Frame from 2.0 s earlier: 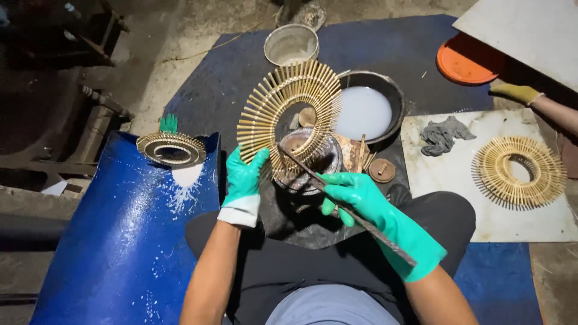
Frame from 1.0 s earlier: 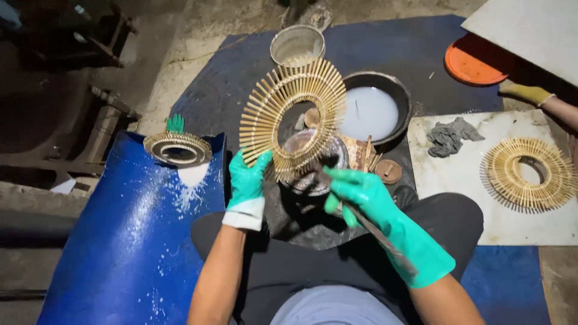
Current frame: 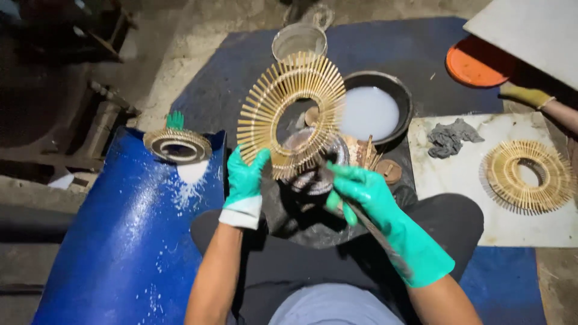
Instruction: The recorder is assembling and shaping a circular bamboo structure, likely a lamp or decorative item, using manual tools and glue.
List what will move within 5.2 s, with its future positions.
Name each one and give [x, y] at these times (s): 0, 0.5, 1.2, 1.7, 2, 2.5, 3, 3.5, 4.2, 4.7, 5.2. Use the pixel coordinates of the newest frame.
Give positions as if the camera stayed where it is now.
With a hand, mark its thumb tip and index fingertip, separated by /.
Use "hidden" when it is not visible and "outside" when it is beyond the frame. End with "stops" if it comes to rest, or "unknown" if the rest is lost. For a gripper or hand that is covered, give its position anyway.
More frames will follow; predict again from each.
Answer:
long dark metal bar: [361, 215] [349, 199] [352, 206] [349, 195] [359, 217] [346, 202] [351, 210] [344, 194] [351, 203] [354, 208] [355, 206]
right hand: [339, 181]/[327, 171] [337, 178]/[322, 169] [335, 187]/[323, 177] [345, 171]/[335, 164] [329, 186]/[318, 185] [333, 182]/[321, 173] [333, 192]/[322, 184] [336, 174]/[329, 161] [337, 178]/[321, 173] [336, 175]/[322, 165] [336, 178]/[326, 167]

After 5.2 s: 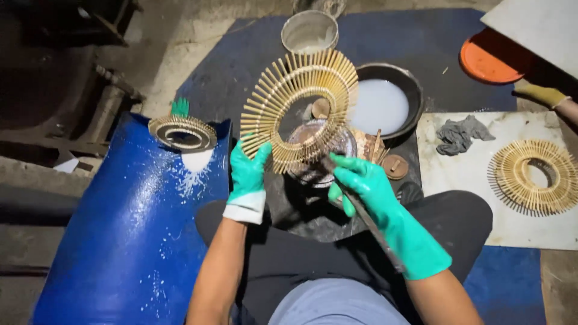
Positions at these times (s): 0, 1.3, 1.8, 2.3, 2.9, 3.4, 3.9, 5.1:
spoked bamboo ring: [300, 112] [296, 120] [295, 120] [288, 127] [313, 148] [307, 148] stops
long dark metal bar: [357, 200] [353, 198] [349, 195] [393, 169] [365, 155] [355, 147] [357, 160] [358, 181]
left hand: [270, 149]/[261, 137] [268, 150]/[262, 138] [270, 150]/[263, 142] [262, 157]/[255, 147] [296, 184]/[291, 153] [279, 163]/[269, 153] [321, 164]/[306, 138] [317, 155]/[314, 138]
right hand: [339, 171]/[328, 161] [339, 177]/[329, 170] [340, 169]/[332, 160] [393, 149]/[374, 149] [349, 155]/[350, 155] [340, 148]/[342, 148] [341, 155]/[350, 157] [352, 164]/[353, 159]

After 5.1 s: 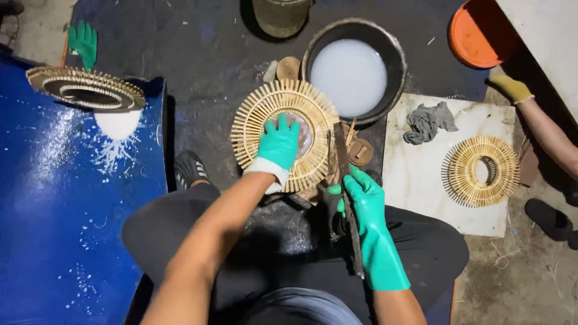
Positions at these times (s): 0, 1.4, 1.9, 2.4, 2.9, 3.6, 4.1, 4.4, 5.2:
spoked bamboo ring: [285, 135] [299, 144] [298, 142] [296, 145] [295, 147] [296, 142] [294, 145] [293, 145] [286, 148]
long dark metal bar: [349, 199] [351, 209] [365, 228] [363, 225] [350, 211] [366, 224] [366, 224] [354, 201] [358, 229]
round mold with square peg: [294, 134] [304, 140] [303, 139] [303, 142] [303, 143] [305, 138] [301, 142] [299, 144] [293, 146]
left hand: [297, 140]/[296, 118] [306, 166]/[299, 130] [304, 165]/[301, 128] [302, 166]/[302, 131] [305, 169]/[303, 132] [307, 167]/[303, 130] [300, 171]/[306, 138] [303, 167]/[292, 129] [293, 170]/[293, 134]
right hand: [347, 178]/[346, 165] [344, 185]/[339, 176] [362, 193]/[357, 189] [359, 198]/[354, 190] [342, 185]/[340, 178] [369, 198]/[363, 192] [366, 197]/[362, 187] [351, 185]/[347, 178] [353, 200]/[348, 190]

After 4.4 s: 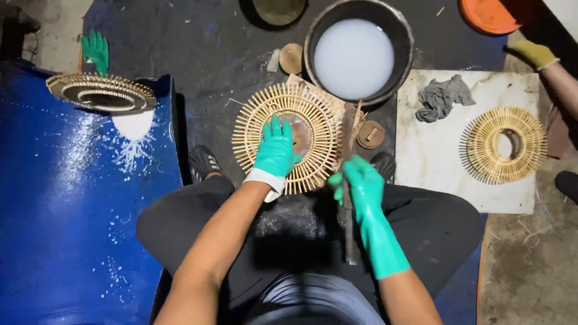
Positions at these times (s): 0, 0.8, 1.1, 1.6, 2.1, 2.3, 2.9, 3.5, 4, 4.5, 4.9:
spoked bamboo ring: [286, 138] [280, 142] [280, 138] [279, 135] [277, 137] [278, 134] [275, 135] [282, 134] stops
long dark metal bar: [349, 185] [356, 212] [346, 186] [349, 194] [349, 203] [339, 198] [346, 206] [345, 204] [349, 185] [345, 194] [353, 213]
left hand: [298, 158]/[283, 122] [289, 162]/[285, 128] [291, 159]/[289, 125] [287, 158]/[289, 125] [277, 158]/[293, 131] [292, 154]/[276, 119] [285, 155]/[276, 117] [294, 148]/[283, 118] [297, 153]/[280, 116] [295, 153]/[284, 116] [295, 156]/[285, 119]
right hand: [344, 169]/[340, 164] [348, 184]/[343, 176] [345, 165]/[341, 158] [348, 173]/[348, 164] [346, 179]/[343, 169] [329, 173]/[327, 166] [345, 179]/[340, 170] [334, 166]/[329, 168] [347, 162]/[344, 152] [340, 170]/[336, 162] [346, 184]/[341, 183]

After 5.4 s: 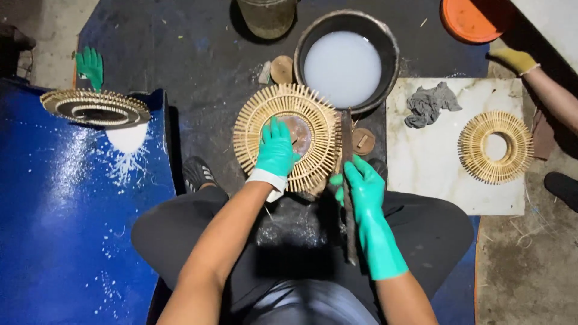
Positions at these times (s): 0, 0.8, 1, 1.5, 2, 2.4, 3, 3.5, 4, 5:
spoked bamboo ring: [287, 138] [288, 137] [289, 137] [287, 144] [288, 147] [281, 149] [281, 151] [281, 152] [288, 142] [288, 146]
long dark metal bar: [349, 187] [346, 195] [361, 190] [356, 131] [321, 123] [277, 74] stops
round mold with square peg: [296, 136] [297, 136] [296, 137] [287, 145] [280, 144] [271, 138] [271, 138] [271, 138] [271, 138] [282, 141]
left hand: [297, 157]/[280, 122] [296, 160]/[288, 122] [294, 158]/[288, 122] [255, 148]/[251, 132] [249, 139]/[248, 128] [266, 130]/[257, 131] [269, 129]/[257, 128] [268, 131]/[257, 133] [247, 140]/[246, 136] [259, 139]/[251, 125]
right hand: [347, 166]/[345, 156] [354, 166]/[353, 156] [402, 148]/[395, 137] [361, 133]/[371, 122] [345, 133]/[349, 125] [283, 126]/[300, 124] [290, 127]/[306, 131] [289, 128]/[306, 132] [320, 85]/[325, 89] [340, 88]/[350, 99]

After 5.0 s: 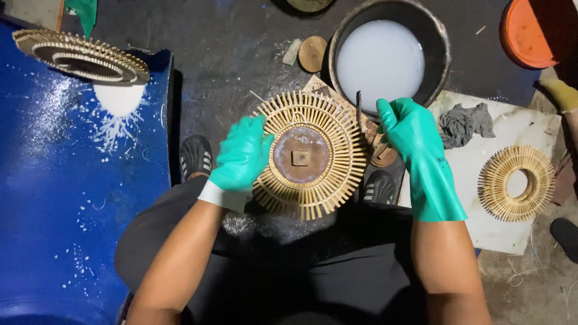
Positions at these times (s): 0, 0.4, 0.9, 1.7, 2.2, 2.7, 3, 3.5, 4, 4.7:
spoked bamboo ring: [303, 154] [305, 150] [301, 149] [302, 155] [298, 163] [297, 161] [302, 153] [302, 155] [294, 139] [298, 141]
left hand: [271, 140]/[265, 121] [258, 134]/[252, 109] [271, 148]/[275, 123] [281, 158]/[272, 144] [285, 143]/[284, 139] [283, 139]/[279, 135] [268, 134]/[264, 128] [303, 204]/[320, 183] [237, 153]/[228, 134] [255, 147]/[244, 139]
right hand: [380, 104]/[386, 116] [395, 101]/[398, 114] [329, 152]/[336, 171] [324, 118]/[333, 116] [295, 136]/[309, 130] [296, 130]/[310, 130] [370, 93]/[373, 85] [413, 97]/[416, 92] [348, 133]/[344, 128] [334, 132]/[340, 129]

